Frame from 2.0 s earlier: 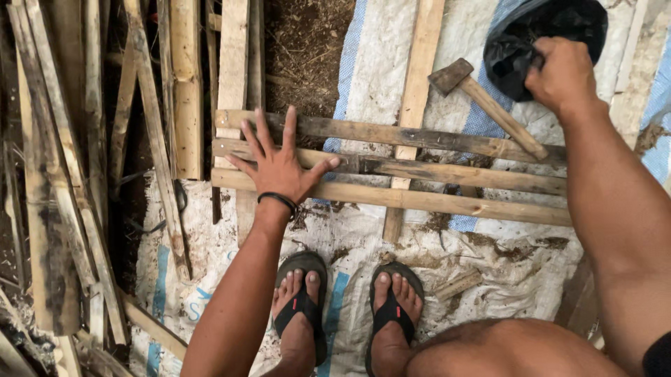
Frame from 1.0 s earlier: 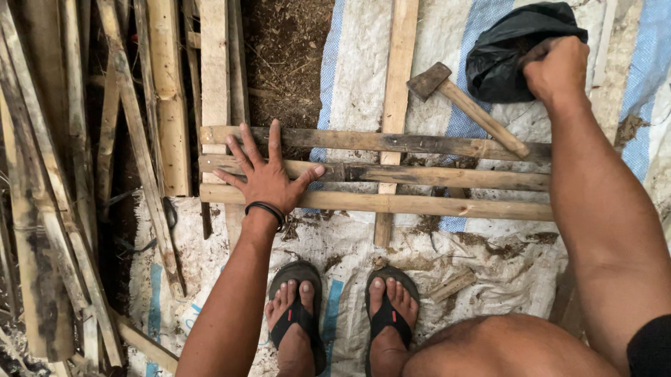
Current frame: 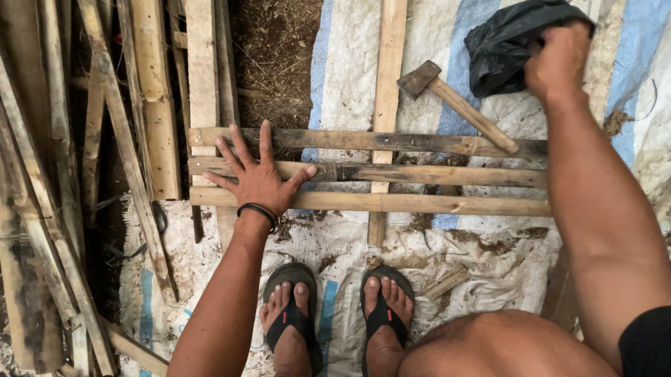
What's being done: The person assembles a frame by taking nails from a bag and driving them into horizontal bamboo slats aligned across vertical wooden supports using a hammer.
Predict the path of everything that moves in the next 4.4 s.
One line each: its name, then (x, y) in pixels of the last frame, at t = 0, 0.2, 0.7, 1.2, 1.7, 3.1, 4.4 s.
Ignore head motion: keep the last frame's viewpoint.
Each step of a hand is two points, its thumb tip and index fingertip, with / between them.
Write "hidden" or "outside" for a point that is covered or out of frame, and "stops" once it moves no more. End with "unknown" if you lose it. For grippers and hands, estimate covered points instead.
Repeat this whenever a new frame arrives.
black plastic bag: (519, 44) (514, 44) (522, 43) (514, 44) (524, 45) (511, 66) (511, 66)
left hand: (317, 172)/(266, 123) (314, 171)/(262, 124) (317, 174)/(265, 124) (316, 174)/(264, 126) (316, 174)/(264, 125) (304, 173)/(250, 112) (310, 170)/(260, 108)
right hand: (538, 51)/(536, 39) (516, 30)/(527, 20) (531, 30)/(541, 19) (499, 24)/(515, 14) (543, 12)/(543, 8) (394, 194)/(387, 175) (361, 259)/(365, 256)

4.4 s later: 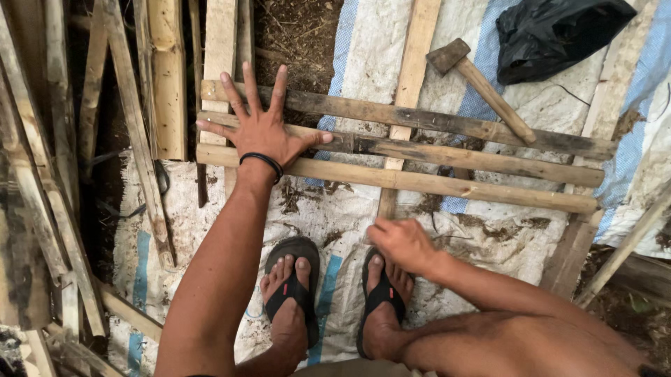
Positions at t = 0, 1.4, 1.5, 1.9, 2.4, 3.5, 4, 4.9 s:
hammer with wooden handle: (478, 83) (478, 83) (478, 83) (478, 83) (478, 83) (478, 83) (478, 83) (489, 39)
left hand: (330, 141)/(282, 68) (332, 142)/(288, 70) (334, 141)/(288, 71) (326, 128)/(343, 110) (385, 151)/(393, 142) (387, 167)/(387, 144) (377, 166)/(386, 137) (394, 204)/(373, 169)
right hand: (370, 237)/(374, 234) (339, 125)/(372, 88) (343, 133)/(371, 97) (401, 239)/(401, 231) (347, 242)/(348, 236) (391, 226)/(386, 218) (462, 150)/(459, 151) (495, 48)/(481, 59)

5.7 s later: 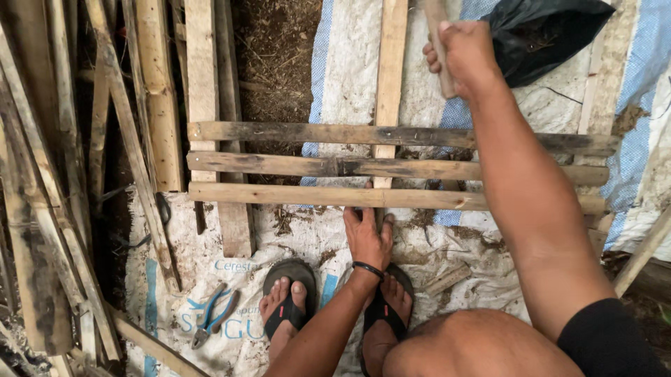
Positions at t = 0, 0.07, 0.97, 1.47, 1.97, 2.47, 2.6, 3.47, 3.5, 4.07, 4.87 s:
hammer with wooden handle: (437, 26) (439, 28) (471, 41) (450, 54) (456, 58) (456, 58) (456, 58) (456, 58) (456, 58) (456, 58) (455, 48)
small metal nail: hidden hidden hidden hidden hidden hidden hidden hidden hidden (394, 177) (383, 163)
left hand: (389, 219)/(367, 184) (389, 218)/(367, 184) (341, 219)/(328, 209) (315, 199)/(268, 130) (313, 175)/(266, 106) (313, 174)/(265, 103) (314, 175)/(267, 103) (319, 169)/(273, 103) (319, 169)/(273, 104) (378, 172)/(383, 163) (384, 156)/(385, 152)
right hand: (450, 19)/(437, 32) (445, 21)/(433, 36) (473, 61)/(476, 65) (453, 93)/(478, 59) (424, 144)/(450, 110) (420, 149)/(452, 113) (410, 155)/(444, 117) (321, 149)/(343, 111) (322, 149)/(343, 112) (408, 179)/(415, 173) (463, 88)/(478, 68)

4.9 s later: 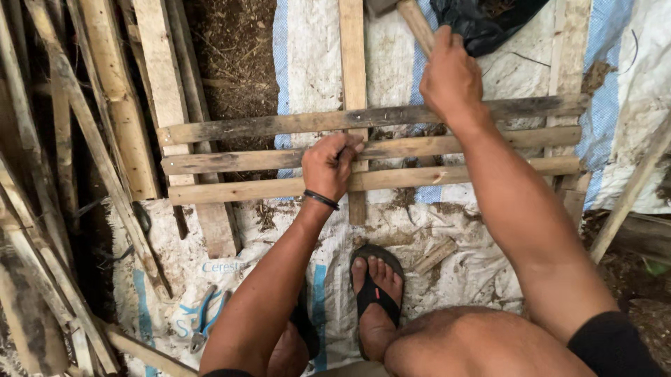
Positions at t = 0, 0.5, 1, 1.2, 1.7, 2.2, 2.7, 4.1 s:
hammer with wooden handle: (418, 26) (417, 169) (389, 177) (414, 179) (447, 182) (497, 213) (550, 239) (445, 27)
left hand: (356, 144)/(357, 139) (354, 154)/(355, 132) (353, 161)/(343, 113) (358, 158)/(342, 112) (336, 155)/(326, 120) (317, 136)/(330, 124) (330, 142)/(325, 120) (354, 140)/(352, 134)
right hand: (430, 66)/(442, 44) (433, 200)/(428, 185) (423, 210)/(411, 189) (425, 210)/(423, 195) (438, 214)/(446, 197) (455, 226)/(441, 218) (434, 217)/(424, 202) (474, 74)/(486, 44)

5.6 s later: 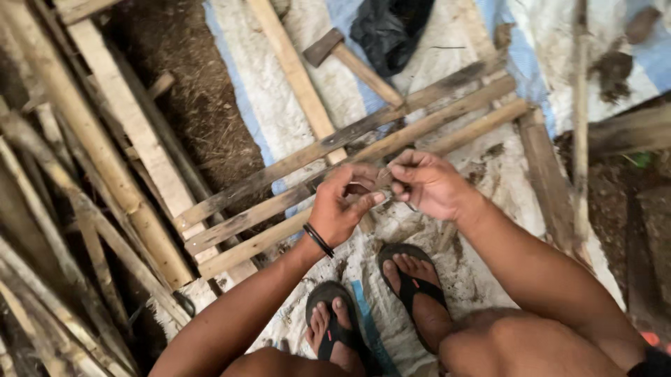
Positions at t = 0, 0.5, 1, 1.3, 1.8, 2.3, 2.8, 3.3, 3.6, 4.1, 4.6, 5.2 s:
black plastic bag: (390, 28) (390, 28) (390, 28) (390, 28) (396, 19) (388, 17) (402, 10) (389, 43) stops
left hand: (378, 196)/(374, 177) (390, 169)/(392, 167) (412, 180)/(399, 149) (397, 168)/(386, 151) (338, 241)/(331, 237) (343, 256)/(339, 255) (323, 260)/(320, 257) (359, 213)/(352, 211) (388, 223)/(377, 211) (356, 225)/(330, 204) (290, 215)/(225, 185) (292, 216)/(227, 183)
right hand: (396, 165)/(395, 165) (426, 190)/(408, 195) (422, 169)/(414, 162) (430, 94)/(429, 101) outside outside outside (419, 105)/(421, 111) (387, 208)/(384, 208) (368, 214)/(367, 219) (379, 182)/(382, 180) (369, 261)/(364, 256)

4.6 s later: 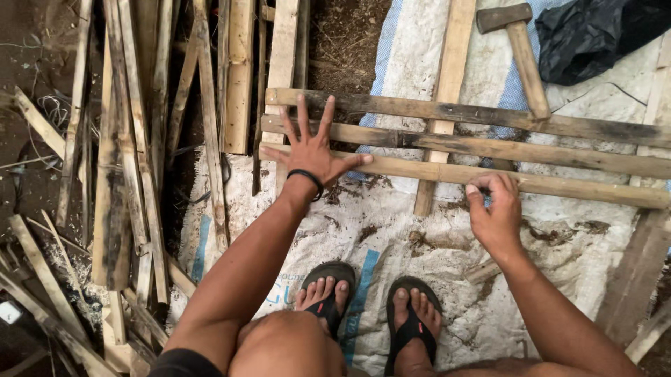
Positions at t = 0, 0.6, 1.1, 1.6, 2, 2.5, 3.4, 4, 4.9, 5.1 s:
hammer with wooden handle: (521, 52) (521, 52) (521, 52) (521, 52) (521, 52) (521, 52) (521, 52) (521, 52) (544, 36) (575, 86)
left hand: (369, 164)/(330, 99) (370, 166)/(334, 99) (384, 165)/(344, 98) (387, 165)/(347, 99) (383, 163)/(357, 103) (417, 182)/(434, 163) (433, 180)/(438, 168) (441, 176)/(447, 155) (441, 169)/(445, 143) (439, 169)/(444, 141)
right hand: (471, 188)/(475, 187) (403, 252)/(401, 246) (404, 186)/(435, 153) (394, 153)/(418, 121) (444, 198)/(451, 185) (420, 290)/(417, 279) (460, 203)/(458, 197) (454, 169)/(454, 164) (534, 82)/(558, 47) (556, 142)/(553, 122)

